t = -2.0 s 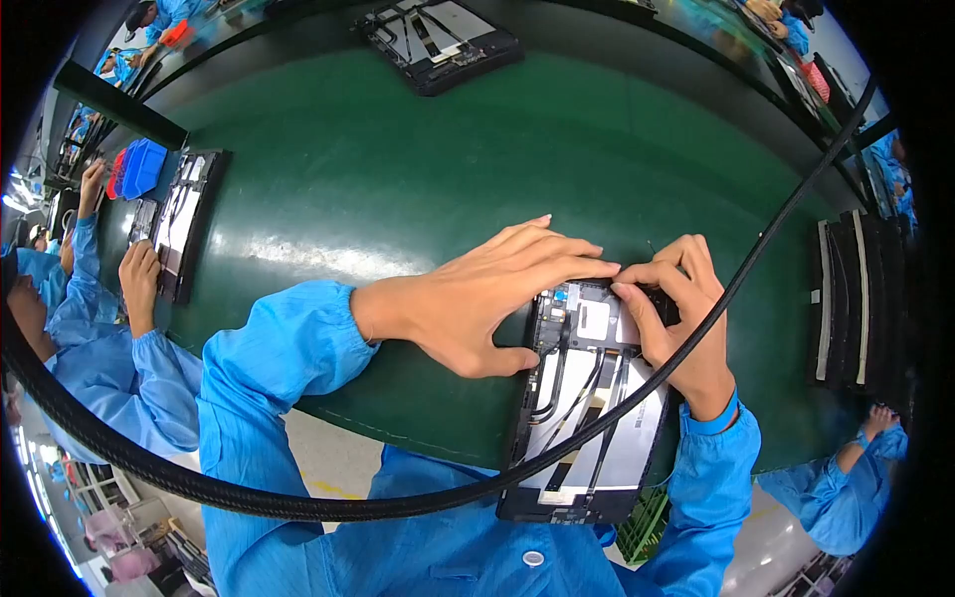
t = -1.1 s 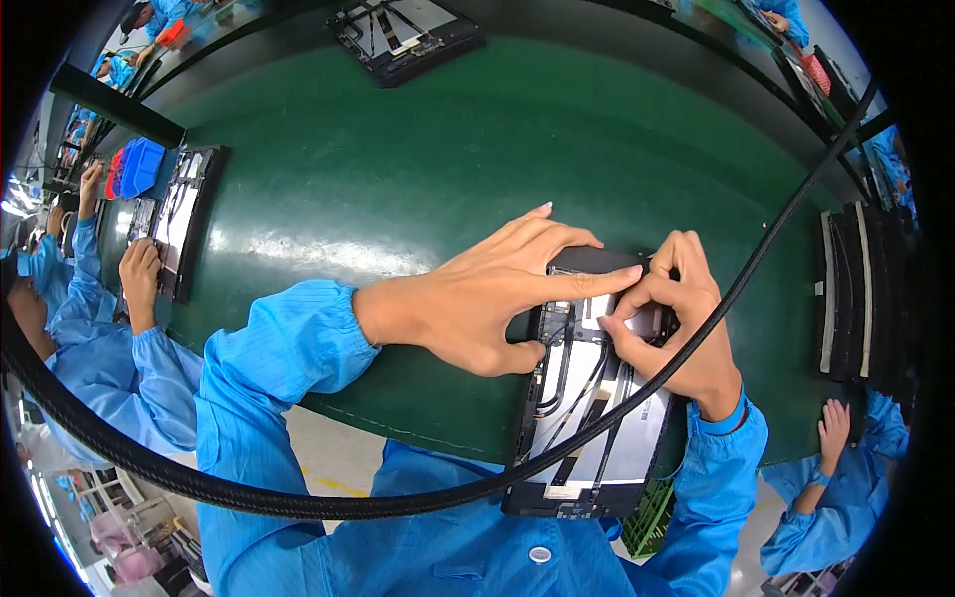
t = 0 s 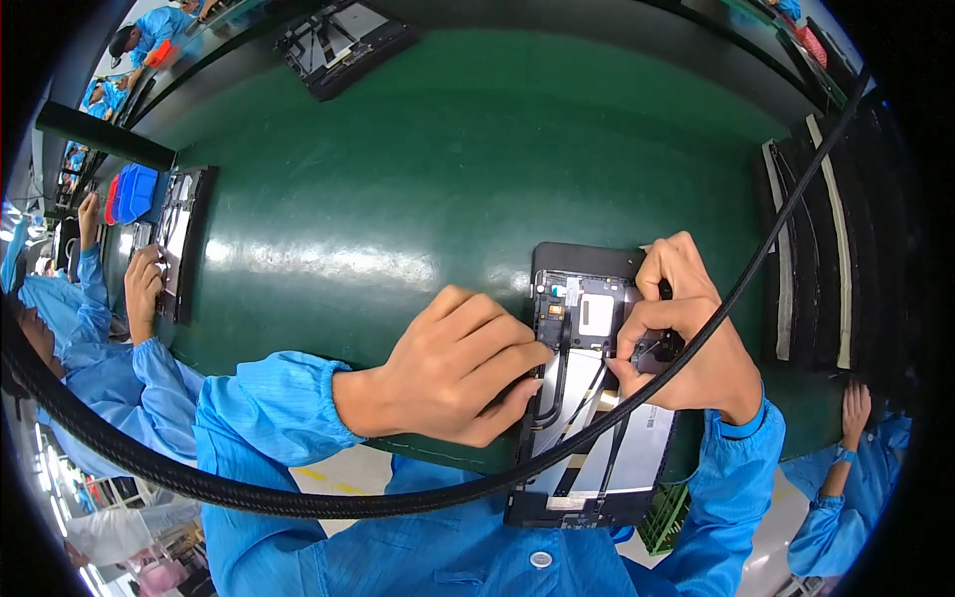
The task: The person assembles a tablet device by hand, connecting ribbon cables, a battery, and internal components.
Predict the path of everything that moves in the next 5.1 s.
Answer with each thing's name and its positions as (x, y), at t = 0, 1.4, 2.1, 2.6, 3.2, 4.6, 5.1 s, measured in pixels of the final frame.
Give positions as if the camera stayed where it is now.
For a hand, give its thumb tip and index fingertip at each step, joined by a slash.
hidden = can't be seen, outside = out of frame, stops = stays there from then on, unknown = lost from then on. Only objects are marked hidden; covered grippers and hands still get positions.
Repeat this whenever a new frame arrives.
left hand: (520, 380)/(543, 352) (577, 456)/(601, 436) (594, 427)/(635, 393) (595, 437)/(631, 390) (602, 426)/(619, 391) (613, 439)/(615, 393) (599, 389)/(629, 373)
right hand: (634, 372)/(633, 348) (680, 359)/(691, 352) (682, 358)/(694, 348) (671, 353)/(686, 344) (639, 329)/(646, 308) (655, 353)/(653, 249) (671, 348)/(663, 244)

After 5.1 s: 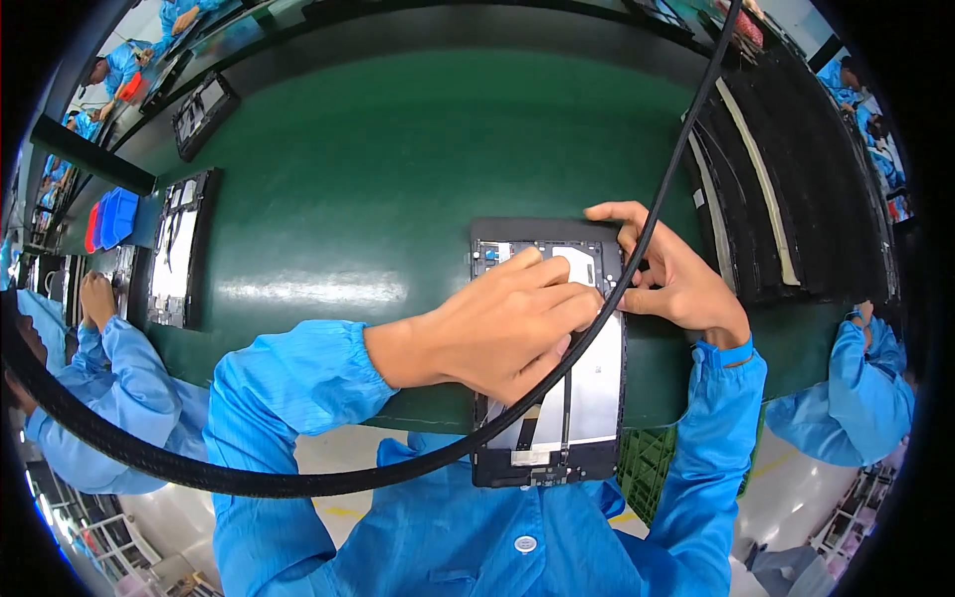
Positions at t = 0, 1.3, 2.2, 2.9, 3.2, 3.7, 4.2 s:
open tablet with ribbon cables: (548, 354) (518, 349) (533, 336) (538, 328) (540, 327) (540, 323) (534, 322)
left hand: (545, 347)/(571, 328) (452, 432)/(465, 410) (450, 385)/(468, 368) (462, 371)/(473, 353) (460, 349)/(475, 332) (459, 355)/(472, 337) (461, 318)/(483, 302)
right hand: (612, 308)/(591, 217) (524, 376)/(514, 369) (532, 330)/(518, 327) (511, 288)/(509, 277) (513, 281)/(508, 266) (516, 283)/(508, 269) (516, 293)/(514, 273)

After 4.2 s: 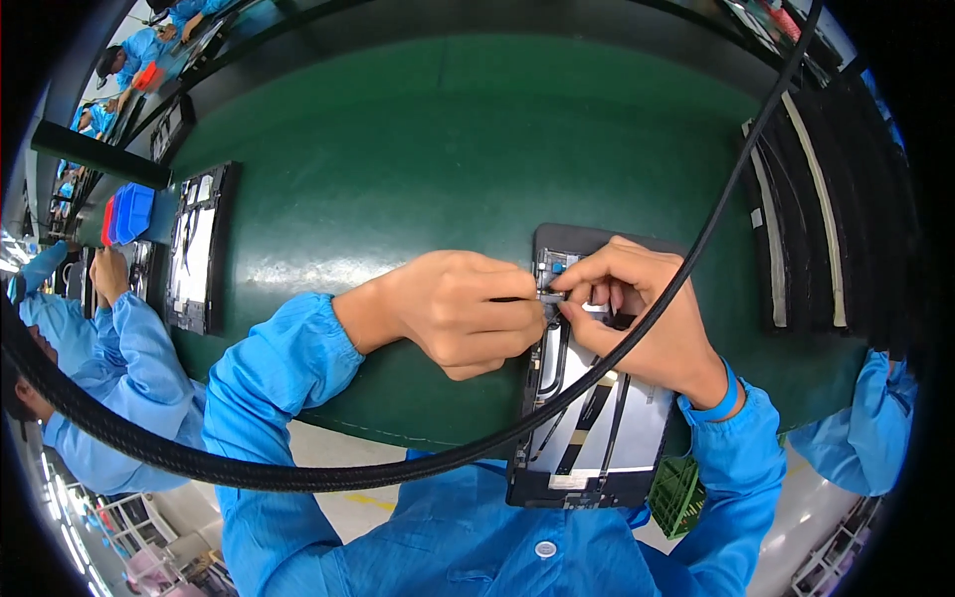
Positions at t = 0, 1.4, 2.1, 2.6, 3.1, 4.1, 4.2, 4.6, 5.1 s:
open tablet with ribbon cables: (598, 369) (603, 375) (602, 378) (496, 37) (398, 30) stops
left hand: (507, 337)/(532, 320) (498, 339)/(534, 316) (516, 489)/(603, 492) (473, 96)/(511, 62) (525, 213)/(567, 154) (529, 268)/(573, 168) (529, 273)/(575, 169) (524, 283)/(577, 178) (523, 279)/(592, 180)
right hand: (569, 313)/(568, 293) (568, 304)/(561, 275) (785, 330)/(793, 303) unknown

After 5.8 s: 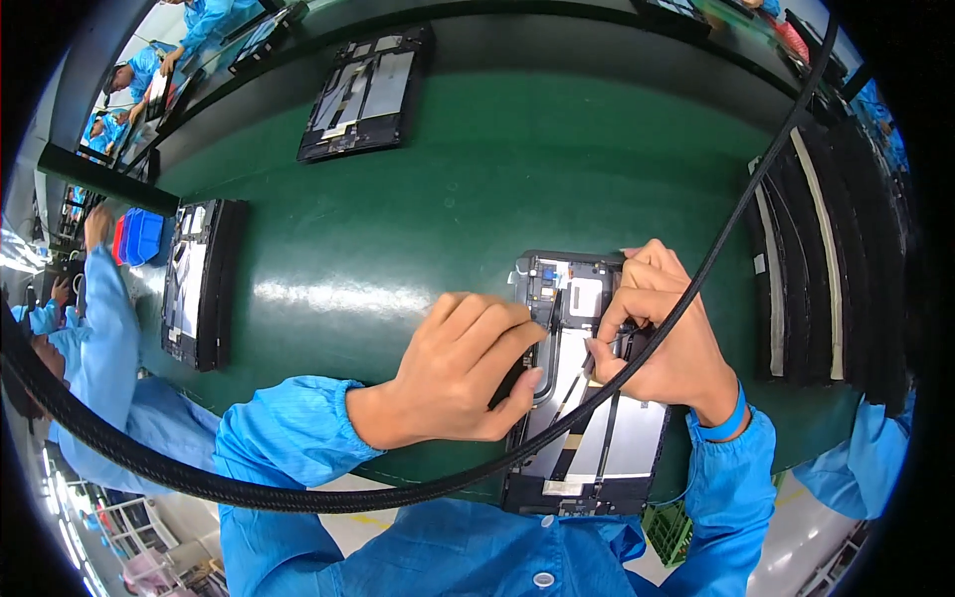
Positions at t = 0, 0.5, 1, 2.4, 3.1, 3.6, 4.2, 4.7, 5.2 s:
left hand: (524, 372)/(537, 332) (528, 366)/(548, 347) (582, 453)/(639, 416) (618, 406)/(630, 363) (619, 401)/(647, 361) (620, 404)/(628, 361) (659, 391)/(653, 351) (501, 416)/(520, 408) (489, 421)/(483, 416)
right hand: (604, 348)/(619, 341) (641, 337)/(653, 336) (655, 335)/(670, 339) (637, 311)/(641, 305) (637, 308)/(636, 284) (657, 344)/(637, 267) (684, 321)/(669, 246) (590, 433)/(574, 408) (556, 414)/(551, 399)

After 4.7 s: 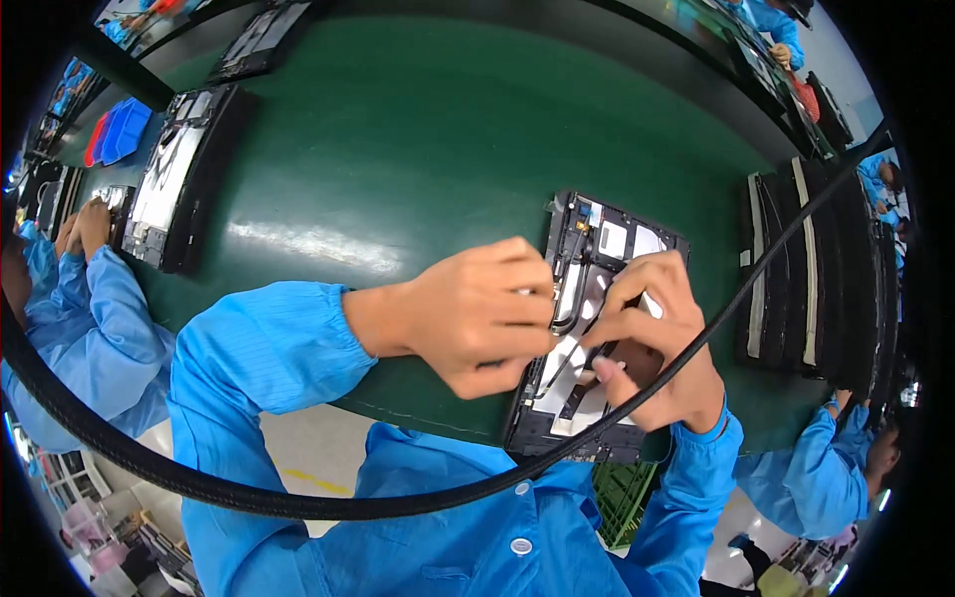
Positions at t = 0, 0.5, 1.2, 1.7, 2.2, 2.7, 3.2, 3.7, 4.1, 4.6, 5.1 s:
left hand: (519, 348)/(542, 340) (508, 352)/(506, 343) (503, 364)/(506, 353) (503, 397)/(519, 374) (517, 359)/(529, 334) (515, 350)/(532, 332) (507, 352)/(529, 329) (524, 335)/(540, 317) (517, 337)/(538, 310) (519, 326)/(542, 300) (526, 275)/(555, 256)
right hand: (605, 373)/(597, 345) (569, 354)/(570, 336) (579, 342)/(570, 334) (573, 340)/(572, 323) (577, 311)/(586, 299) (578, 310)/(588, 300) (576, 297)/(583, 292) (571, 283)/(578, 277) (571, 282)/(577, 269) (576, 282)/(578, 270) (586, 262)/(586, 247)

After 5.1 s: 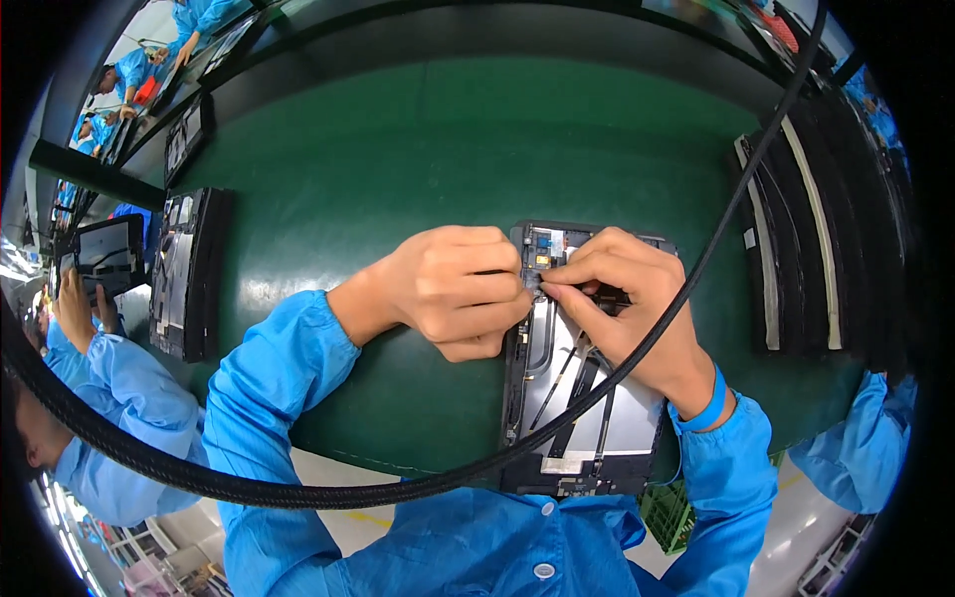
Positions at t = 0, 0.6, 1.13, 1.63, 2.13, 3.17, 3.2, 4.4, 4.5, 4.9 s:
open tablet with ribbon cables: (588, 361) (581, 361) (571, 364) (615, 401) (571, 118) (404, 63) stops
open tablet with ribbon cables: hidden hidden hidden hidden hidden (593, 395) (604, 388) (575, 413) (574, 415) (574, 406)
left hand: (501, 318)/(523, 295) (499, 342)/(517, 318) (494, 314)/(530, 302) (520, 439)/(568, 416) (528, 192)/(566, 160) (496, 222)/(520, 207) (503, 226)/(525, 218) (496, 365)/(569, 276) (490, 363)/(570, 286) (489, 372)/(586, 284)
right hand: (558, 293)/(553, 279) (555, 293)/(557, 276) (558, 291)/(555, 263) (665, 252)/(682, 200) unknown

